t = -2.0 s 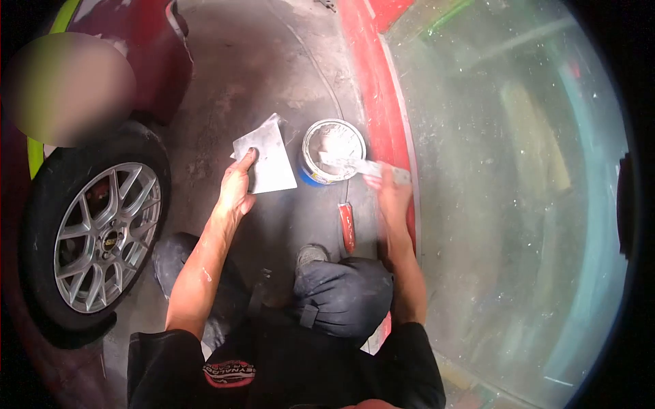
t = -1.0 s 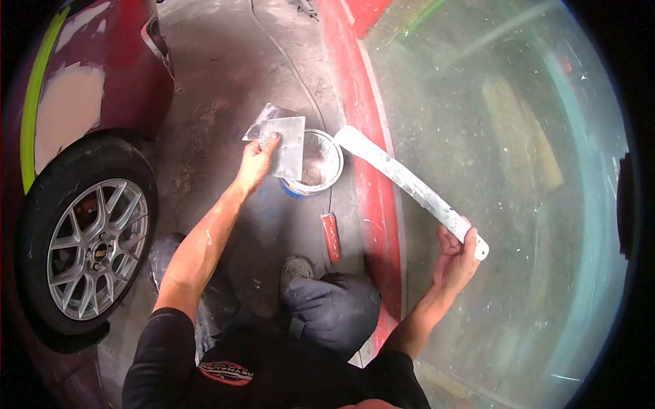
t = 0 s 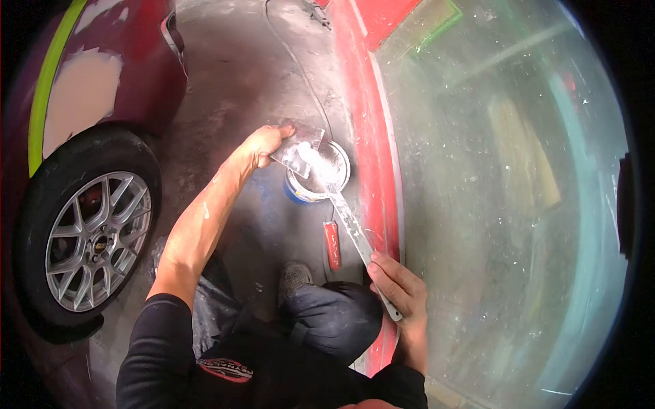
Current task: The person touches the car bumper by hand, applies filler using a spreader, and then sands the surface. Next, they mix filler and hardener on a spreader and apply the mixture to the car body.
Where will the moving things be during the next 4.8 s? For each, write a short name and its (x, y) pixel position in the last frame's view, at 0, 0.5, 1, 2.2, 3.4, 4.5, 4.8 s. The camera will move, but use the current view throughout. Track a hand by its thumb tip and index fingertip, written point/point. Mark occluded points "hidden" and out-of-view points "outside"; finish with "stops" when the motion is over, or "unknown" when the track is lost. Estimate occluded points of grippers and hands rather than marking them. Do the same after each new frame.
small metal spreader: (298, 150) (296, 156) (281, 151) (226, 165) (225, 158) (244, 171) (239, 170)
large metal spreader: (290, 132) (285, 129) (275, 121) (262, 155) (286, 182) (277, 135) (272, 131)
long stir stick: (353, 227) (402, 199) (391, 197) (347, 165) stops
left hand: (293, 128)/(298, 136) (284, 141)/(297, 148) (271, 140)/(282, 143) (213, 157)/(233, 168) (215, 153)/(229, 150) (232, 164)/(240, 163) (229, 163)/(237, 164)
right hand: (377, 283)/(376, 268) (462, 273)/(455, 249) (441, 227)/(431, 216) (288, 179)/(259, 148) (299, 187)/(294, 162) (328, 245)/(337, 240) (336, 240)/(332, 238)

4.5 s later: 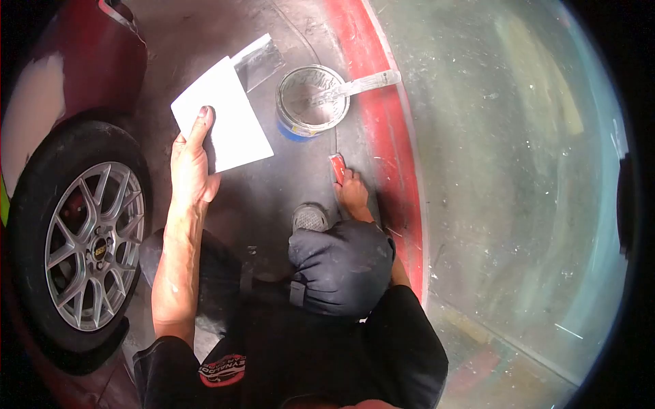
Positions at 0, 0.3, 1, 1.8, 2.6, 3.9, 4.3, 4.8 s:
small metal spreader: (223, 117) (217, 117) (250, 137) (269, 161) (272, 163) (248, 138) (210, 129) (185, 129)
large metal spreader: (255, 64) (247, 61) (291, 91) (310, 108) (303, 109) (256, 75) (194, 81) (170, 84)
red hardener tube: (339, 170) (344, 177) (363, 158) (335, 170) (329, 169) (341, 162) (338, 173) (338, 173)
left hand: (206, 112)/(216, 109) (202, 112)/(213, 110) (242, 125)/(253, 128) (262, 145)/(274, 153) (265, 149)/(277, 154) (240, 130)/(255, 135) (201, 120)/(219, 119) (172, 123)/(187, 119)
right hand: (337, 181)/(346, 174) (345, 175)/(340, 173) (370, 143)/(354, 141) (330, 150)/(322, 151) (324, 158)/(316, 160) (338, 161)/(341, 169) (355, 190)/(357, 195) (72, 317)/(72, 263)

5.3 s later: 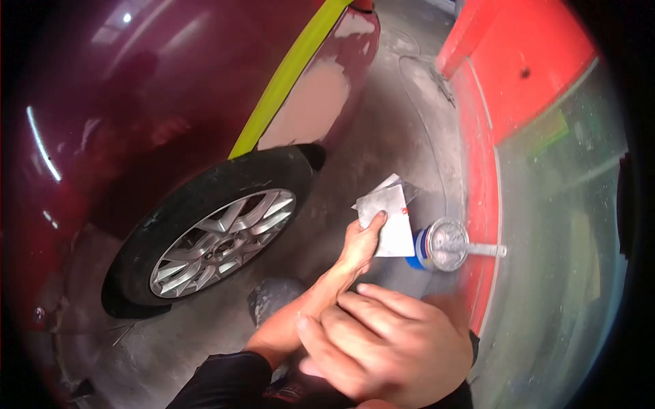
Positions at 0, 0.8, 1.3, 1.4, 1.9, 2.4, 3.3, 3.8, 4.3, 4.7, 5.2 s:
small metal spreader: (387, 220) (367, 236) (338, 269) (338, 272) (292, 278) (271, 290) (264, 288) (309, 235) (354, 229) (355, 229) (343, 231)
large metal spreader: (397, 189) (386, 172) (403, 140) (398, 126) (359, 103) (338, 137) (324, 174) (541, 70) (407, 234) (396, 255) (383, 244)
left hand: (385, 213)/(389, 216) (362, 238)/(355, 227) (326, 263)/(325, 241) (327, 268)/(329, 242) (279, 268)/(287, 245) (256, 281)/(268, 272) (246, 277)/(257, 265) (291, 233)/(307, 221) (344, 220)/(358, 218) (347, 229)/(358, 236) (338, 228)/(349, 219)
right hand: (325, 354)/(321, 326) (418, 179)/(393, 165) (397, 161)/(383, 143) (390, 147)/(381, 126) (331, 118)/(320, 104) (300, 151)/(287, 152) (298, 192)/(283, 189) (539, 98)/(525, 81) (432, 257)/(417, 237) (398, 280)/(376, 266) (400, 269)/(383, 244)

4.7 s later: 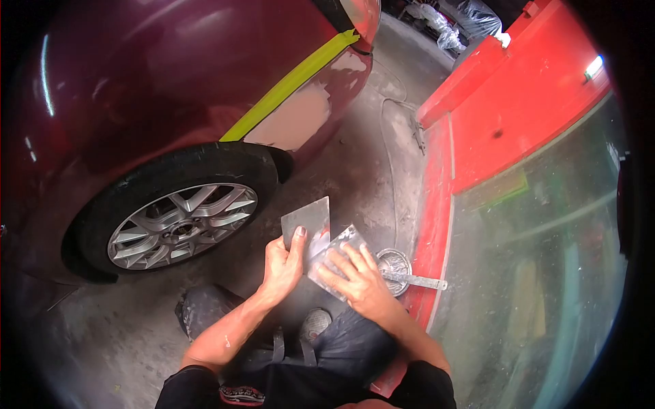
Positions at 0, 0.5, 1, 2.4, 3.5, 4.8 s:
small metal spreader: (308, 231) (298, 228) (283, 223) (278, 217) (295, 226) (300, 228)
large metal spreader: (341, 262) (330, 245) (348, 243) (338, 260) (338, 235) (331, 244)
left hand: (302, 229)/(310, 239) (294, 223)/(305, 219) (283, 223)/(295, 228) (274, 211)/(285, 213) (292, 222)/(304, 235) (294, 220)/(305, 217)
right hand: (339, 286)/(321, 267) (343, 271)/(330, 243) (339, 270)/(328, 243) (351, 285)/(330, 266) (344, 260)/(330, 234) (345, 272)/(334, 242)

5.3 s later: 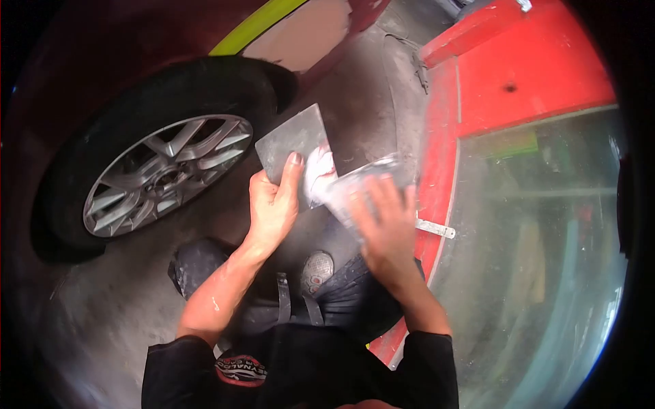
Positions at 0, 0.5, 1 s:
small metal spreader: (299, 157) (305, 160) (315, 165)
large metal spreader: (363, 194) (358, 189) (376, 172)
left hand: (298, 156)/(310, 166) (306, 160)/(317, 170) (312, 161)/(322, 172)
right hand: (360, 221)/(352, 189) (373, 217)/(350, 187) (380, 203)/(367, 171)

